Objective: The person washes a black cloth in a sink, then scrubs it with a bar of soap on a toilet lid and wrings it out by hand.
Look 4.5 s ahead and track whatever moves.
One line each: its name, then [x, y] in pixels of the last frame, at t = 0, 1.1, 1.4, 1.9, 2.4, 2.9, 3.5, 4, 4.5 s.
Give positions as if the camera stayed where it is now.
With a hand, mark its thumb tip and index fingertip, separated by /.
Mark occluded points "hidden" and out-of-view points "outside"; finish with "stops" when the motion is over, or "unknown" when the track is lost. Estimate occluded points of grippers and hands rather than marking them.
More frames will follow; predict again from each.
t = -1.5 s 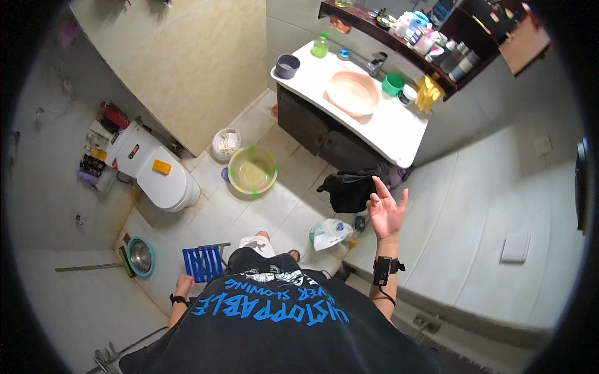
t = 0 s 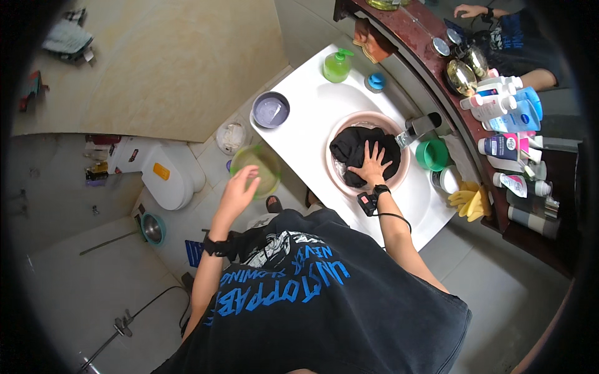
black cloth shorts: [363, 154] [358, 150] [358, 149] [351, 159] [353, 155] [357, 159] [363, 159] [353, 166] [352, 163]
left hand: [263, 177]/[262, 167] [349, 174]/[359, 142] [344, 184]/[356, 147] [337, 186]/[347, 158] [339, 172]/[349, 155] [338, 164]/[349, 156] [352, 147]/[350, 128] [337, 177]/[356, 151] [338, 157]/[351, 145]
right hand: [350, 170]/[367, 139] [363, 160]/[372, 140] [354, 176]/[369, 150] [349, 174]/[360, 164] [346, 174]/[365, 152] [361, 183]/[363, 166] [385, 159]/[397, 148] [347, 183]/[361, 153] [357, 168]/[362, 160]

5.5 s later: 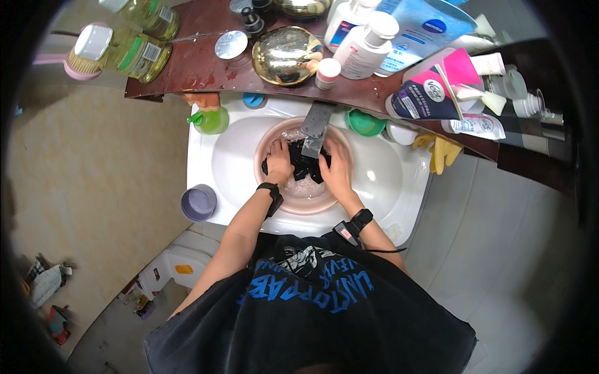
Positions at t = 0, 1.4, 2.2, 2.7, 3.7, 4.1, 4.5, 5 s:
black cloth shorts: [301, 163] [304, 183] [298, 182] [315, 178] [337, 186] [329, 175] [322, 178] [307, 173]
left hand: [287, 163]/[283, 143] [301, 190]/[297, 170] [286, 165]/[301, 160] [318, 171]/[304, 164] [346, 201]/[355, 196] [348, 211]/[344, 211] [343, 210]/[341, 207] [332, 204]/[334, 199]
right hand: [321, 154]/[328, 135] [317, 158]/[296, 162] [304, 175]/[303, 166] [330, 157]/[315, 155] [339, 175]/[321, 161] [315, 166]/[316, 168] [307, 185]/[309, 181] [293, 170]/[294, 165]

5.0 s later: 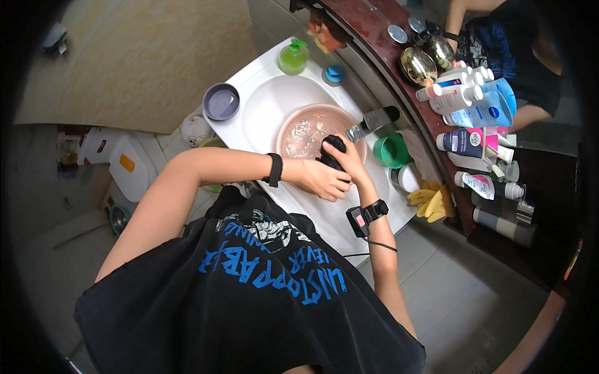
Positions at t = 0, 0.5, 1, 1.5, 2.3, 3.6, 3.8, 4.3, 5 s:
black cloth shorts: [332, 154] [296, 146] [188, 177] [130, 256] [117, 279] [100, 265] [96, 284] [66, 296] [118, 267]
left hand: [329, 193]/[333, 190] [283, 158]/[275, 135] [178, 185]/[172, 179] [127, 259]/[129, 262] [115, 286]/[112, 290] [94, 277]/[96, 269] [89, 295]/[91, 289] [63, 297]/[66, 296] [117, 273]/[118, 268]
right hand: [328, 142]/[328, 141] [311, 136]/[309, 135] [216, 153]/[215, 138] [170, 189]/[164, 171] [165, 180]/[170, 172] [225, 321]/[229, 322] [229, 361]/[234, 363] [237, 347]/[242, 349] [258, 281]/[262, 281]

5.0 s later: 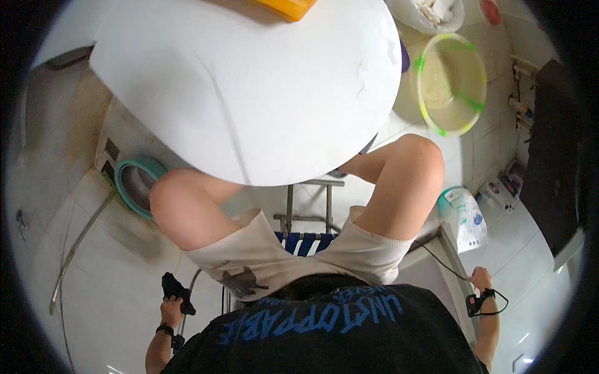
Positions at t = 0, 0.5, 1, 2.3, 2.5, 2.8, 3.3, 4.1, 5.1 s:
black cloth shorts: [178, 293] [187, 238] [127, 356] [234, 35] outside [262, 28] [265, 44] [220, 42] [199, 43]
left hand: [180, 306]/[180, 296] [174, 246]/[163, 235] [111, 364]/[85, 363] [84, 65]/[77, 55] [89, 71]/[94, 55] [151, 47]/[141, 33] [185, 26]/[179, 30] [83, 53]/[69, 63] [96, 54]/[102, 42]
right hand: [468, 273]/[473, 272] [440, 229]/[448, 223] [407, 250]/[426, 219] outside outside [375, 9]/outside outside outside unknown

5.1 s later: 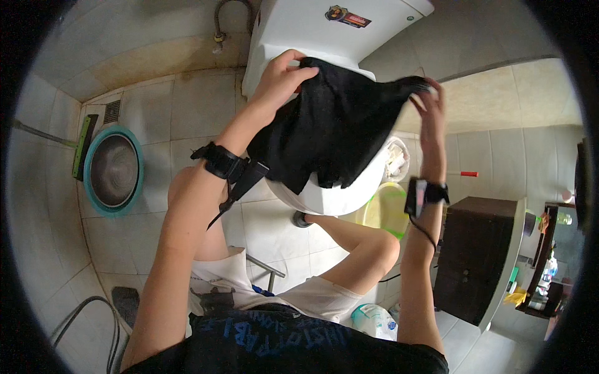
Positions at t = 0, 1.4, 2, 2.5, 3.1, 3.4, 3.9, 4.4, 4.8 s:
orange soap bar: hidden [380, 129] [377, 120] [399, 133] [403, 138] [346, 140] [316, 138] [338, 121] [327, 150]
left hand: [310, 71]/[304, 65] [293, 92]/[285, 71] [291, 91]/[285, 69] [294, 91]/[289, 69] [293, 80]/[296, 61] [290, 72]/[293, 53] [290, 108]/[303, 87] unknown
right hand: [408, 88]/[416, 76] [370, 129]/[383, 114] [362, 128]/[381, 104] [397, 141]/[400, 141] [391, 145]/[383, 133] [343, 153]/[346, 141] [312, 154]/[326, 131] [333, 133]/[346, 112] [325, 168]/[334, 143]

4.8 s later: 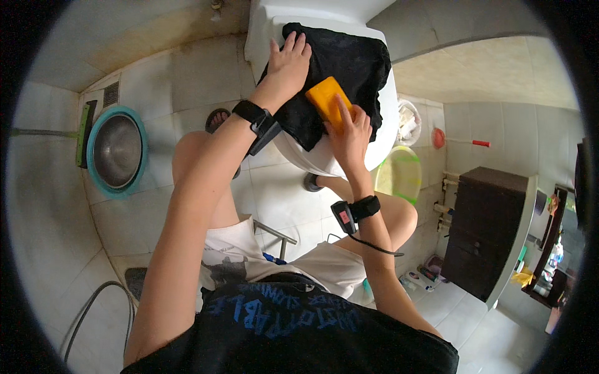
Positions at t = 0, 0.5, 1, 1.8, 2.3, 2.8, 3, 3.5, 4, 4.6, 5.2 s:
black cloth shorts: [332, 77] [330, 85] [329, 79] [322, 86] [324, 87] [331, 84] [328, 86] [328, 86] [330, 84] [327, 78] [325, 79]
orange soap bar: [329, 103] [321, 151] [318, 97] [362, 94] [379, 85] [379, 85] [379, 85] [379, 85] [379, 85] [379, 85] [371, 91]
left hand: [294, 62]/[305, 43] [294, 64]/[304, 43] [296, 66]/[307, 46] [305, 98]/[311, 81] [283, 111]/[307, 99] [290, 99]/[294, 96] [299, 96]/[300, 90] [295, 47]/[295, 45] [295, 76]/[309, 56] [298, 27]/[289, 26] [290, 39]/[284, 36]
right hand: [328, 126]/[336, 100] [328, 170]/[337, 143] [324, 118]/[336, 92] [375, 107]/[397, 96] [343, 142]/[350, 117] [351, 144]/[350, 136] [374, 149]/[376, 143] [383, 74]/[386, 68] [389, 98]/[389, 89] [392, 100]/[391, 90] [376, 106]/[374, 94]

